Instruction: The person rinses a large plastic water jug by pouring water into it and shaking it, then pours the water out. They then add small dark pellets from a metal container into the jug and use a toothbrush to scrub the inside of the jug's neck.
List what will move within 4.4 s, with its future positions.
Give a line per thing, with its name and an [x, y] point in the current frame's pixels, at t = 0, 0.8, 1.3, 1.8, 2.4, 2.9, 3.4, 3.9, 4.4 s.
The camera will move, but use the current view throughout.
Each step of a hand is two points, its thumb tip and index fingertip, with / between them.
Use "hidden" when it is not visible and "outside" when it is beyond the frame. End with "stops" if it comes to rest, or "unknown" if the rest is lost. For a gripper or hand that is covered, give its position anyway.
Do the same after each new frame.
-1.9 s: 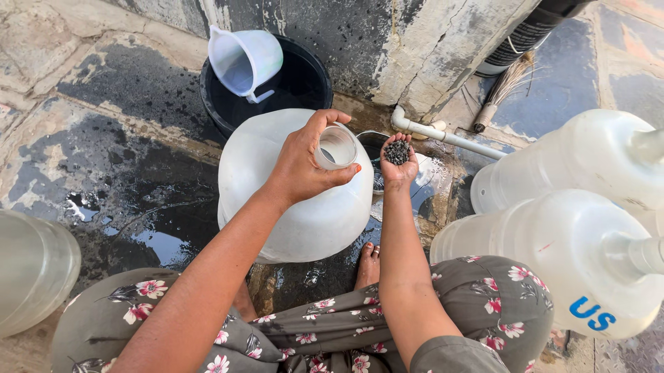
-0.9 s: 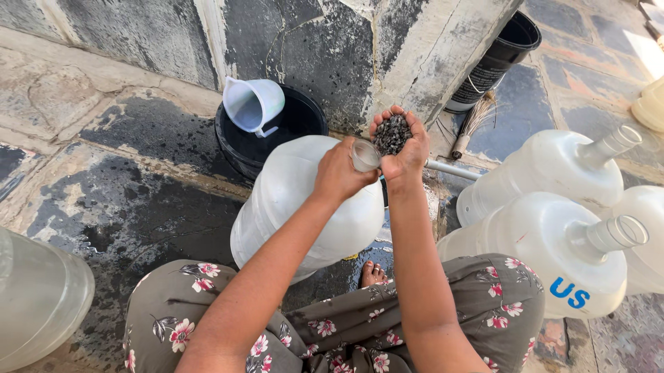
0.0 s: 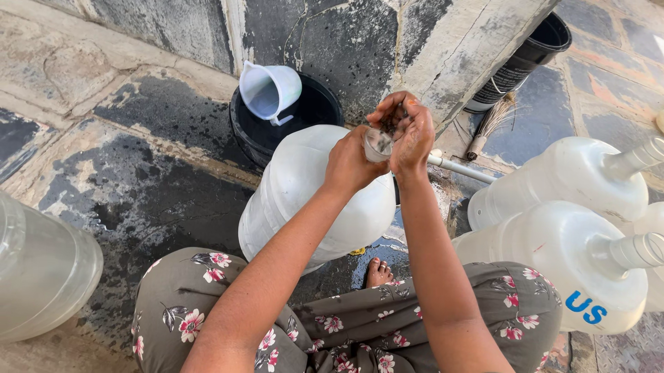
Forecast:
large translucent plastic water jug: [317, 195] [289, 173] [301, 165] [301, 163] [304, 166] [309, 170] [302, 181] [304, 198] [304, 202]
handful of small dark pellets: hidden hidden hidden hidden hidden [377, 180] [387, 174] [426, 145] [410, 143]
left hand: [391, 164]/[373, 136] [325, 164]/[315, 141] [333, 174]/[332, 152] [335, 175]/[332, 152] [342, 174]/[340, 150] [350, 173]/[348, 151] [355, 180]/[351, 154] [384, 184]/[370, 153] [388, 183]/[378, 152]
right hand: [415, 101]/[394, 109] [372, 174]/[367, 177] [341, 192]/[346, 185] [353, 209]/[359, 212] [349, 195]/[346, 197] [379, 166]/[375, 166] [399, 164]/[393, 159] [440, 136]/[439, 124] [425, 124]/[417, 117]

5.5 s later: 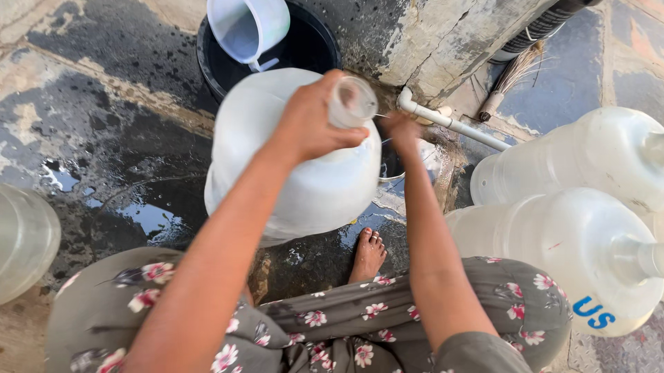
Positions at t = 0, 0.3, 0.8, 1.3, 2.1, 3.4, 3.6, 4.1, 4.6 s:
large translucent plastic water jug: [295, 155] [295, 141] [301, 137] [292, 151] [279, 190] [294, 186] [307, 189] [313, 188] [321, 191]
purple and teal toothbrush: [405, 107] [405, 107] [405, 107] [419, 120] [441, 140] [556, 117] [490, 189] [565, 231] [548, 222]
left hand: [363, 139]/[347, 98] [348, 134]/[339, 98] [352, 137]/[343, 107] [348, 131]/[339, 100] [321, 129]/[324, 124] [333, 94]/[344, 134] [341, 105]/[365, 135] [338, 119]/[357, 151] [347, 131]/[362, 152]
right hand: [397, 115]/[394, 118] [379, 127]/[381, 134] [362, 144]/[363, 143] [376, 160]/[378, 157] [444, 134]/[448, 120] [547, 41]/[538, 51] [459, 95]/[457, 100] [467, 122]/[474, 134] [456, 127]/[465, 137]

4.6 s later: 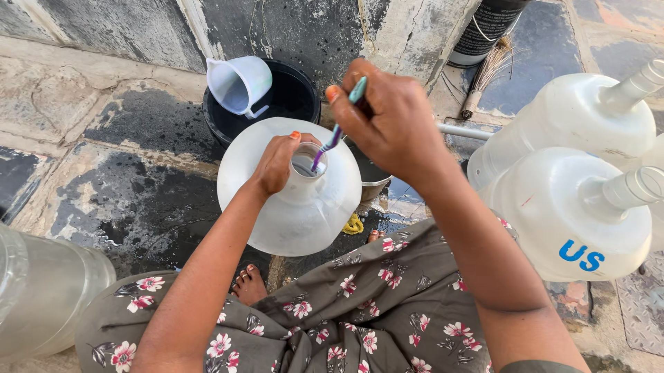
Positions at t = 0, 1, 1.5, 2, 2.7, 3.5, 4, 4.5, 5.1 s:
large translucent plastic water jug: [289, 186] [286, 188] [280, 188] [288, 188] [280, 186] [276, 189] [274, 189] [277, 192] [279, 195]
purple and teal toothbrush: [338, 127] [296, 144] [254, 156] [274, 159] [251, 153] [240, 162] [200, 177] [204, 179] [218, 181]
left hand: [295, 135]/[319, 151] [321, 144]/[330, 150] [316, 188]/[324, 160] [322, 197]/[330, 168] [302, 203]/[322, 167] stops
right hand: [332, 101]/[352, 109] [322, 124]/[317, 119] [309, 108]/[314, 120] [300, 122]/[308, 132] [311, 97]/[318, 115] [308, 108]/[310, 122] [300, 104]/[313, 124] [286, 117]/[301, 138] [281, 123]/[293, 138]

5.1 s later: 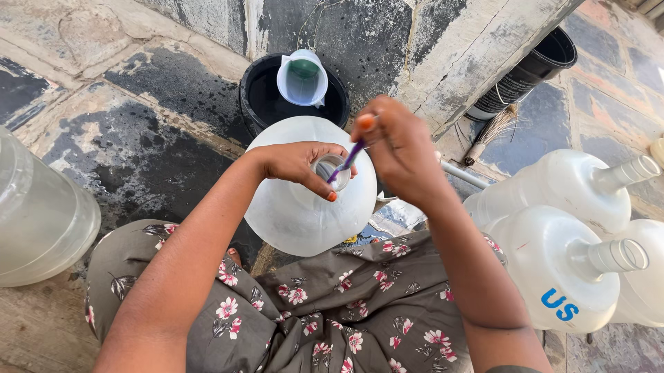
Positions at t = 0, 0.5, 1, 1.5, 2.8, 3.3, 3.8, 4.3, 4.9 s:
large translucent plastic water jug: [310, 185] [305, 180] [289, 174] [292, 175] [289, 175] stops
purple and teal toothbrush: [353, 154] [334, 145] [326, 157] [327, 158] [320, 160] [316, 145] [322, 155] stops
left hand: [331, 201]/[353, 173] [325, 197]/[341, 143] [297, 198]/[321, 154] [299, 198]/[321, 157] [298, 197]/[314, 160] [290, 193]/[314, 154] [290, 195]/[314, 150] [291, 194]/[316, 157] [285, 194]/[309, 157]
right hand: [363, 119]/[363, 136] [341, 122]/[338, 131] [328, 129]/[333, 140] [327, 128]/[329, 138] [315, 117]/[322, 141] [330, 114]/[319, 132] [323, 118]/[320, 139] [327, 125]/[321, 137] [322, 130]/[323, 140]

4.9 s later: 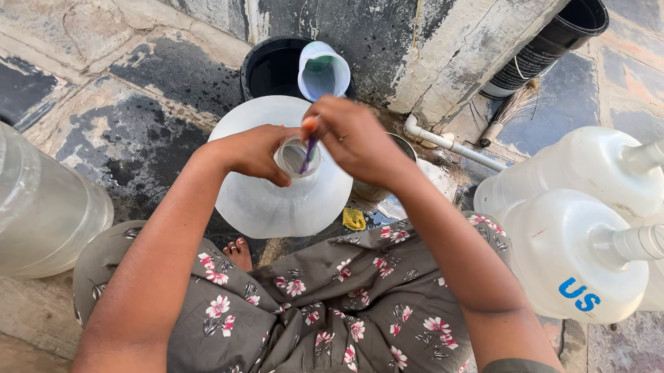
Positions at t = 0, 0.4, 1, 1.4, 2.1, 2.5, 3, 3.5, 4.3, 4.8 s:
large translucent plastic water jug: [281, 167] [278, 166] [288, 166] [285, 159] [266, 160] [267, 162] [267, 163] [266, 161] [248, 163] [255, 162]
purple and teal toothbrush: [310, 148] [326, 147] [308, 133] [313, 136] [292, 140] [302, 150] [298, 151] [293, 154] [287, 153] [300, 147]
left hand: [283, 187]/[305, 148] [281, 187]/[308, 150] [302, 192]/[310, 134] [313, 165]/[315, 114] [276, 183]/[293, 138] [278, 186]/[292, 149] [279, 188]/[297, 144] [278, 185]/[296, 148] [269, 184]/[302, 140] [285, 177]/[307, 136]
right hand: [305, 121]/[310, 131] [340, 124]/[343, 133] [302, 138]/[307, 129] [312, 128]/[317, 122] [296, 122]/[292, 129] [292, 132]/[299, 133] [286, 123]/[292, 131] [283, 138]/[291, 141] [289, 133]/[298, 139] [300, 129]/[305, 135]

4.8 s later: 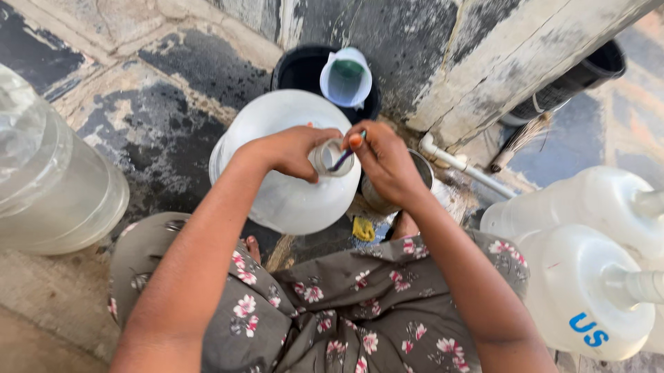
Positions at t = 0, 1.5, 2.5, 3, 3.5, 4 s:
large translucent plastic water jug: [286, 162] [304, 166] [309, 169] [310, 170] [307, 169] [305, 167]
purple and teal toothbrush: [344, 155] [342, 161] [389, 160] [395, 170] [373, 159] [338, 151]
left hand: [313, 182]/[341, 145] [305, 178]/[343, 144] [304, 182]/[342, 157] [306, 184]/[342, 160] [304, 182]/[342, 155] [304, 180]/[338, 149]
right hand: [349, 139]/[349, 144] [346, 138]/[343, 152] [408, 142]/[398, 150] [422, 157]/[410, 165] [398, 133]/[382, 143] [339, 138]/[342, 143]

